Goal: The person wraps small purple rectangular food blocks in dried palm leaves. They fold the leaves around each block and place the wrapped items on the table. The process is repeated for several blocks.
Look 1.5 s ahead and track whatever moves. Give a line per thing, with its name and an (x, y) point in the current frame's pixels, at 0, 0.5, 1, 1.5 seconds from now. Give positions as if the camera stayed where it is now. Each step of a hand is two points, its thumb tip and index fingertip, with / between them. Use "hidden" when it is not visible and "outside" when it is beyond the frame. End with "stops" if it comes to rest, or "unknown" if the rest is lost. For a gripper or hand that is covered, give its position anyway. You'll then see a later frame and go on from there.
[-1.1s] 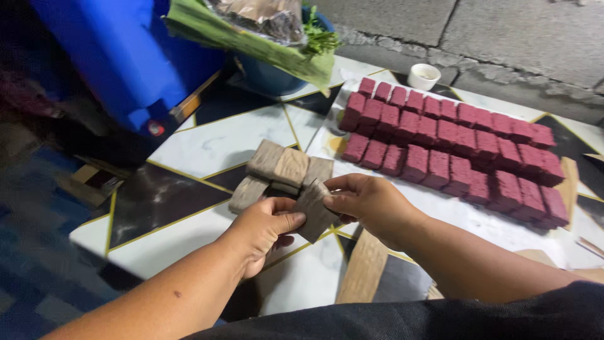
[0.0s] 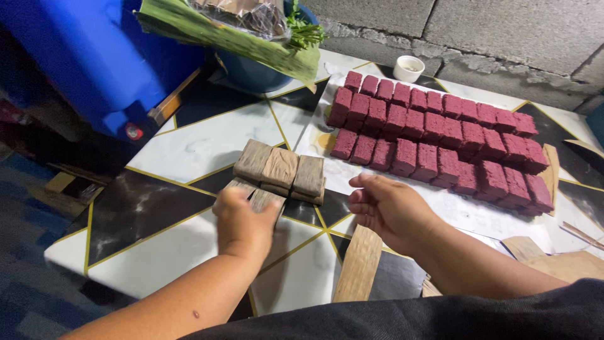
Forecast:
leaf-wrapped food block: (265, 207) (270, 218) stops
long tan dried leaf strip: (359, 263) (381, 260) (394, 261) (396, 263)
brown dried leaf strip: hidden hidden (507, 296) (509, 220)
left hand: (275, 201)/(243, 193) (368, 300)/(360, 275) (403, 234)/(392, 231) (456, 220)/(446, 225)
right hand: (366, 175)/(354, 185) (428, 221)/(423, 217) (507, 308)/(486, 273) (520, 174)/(519, 181)

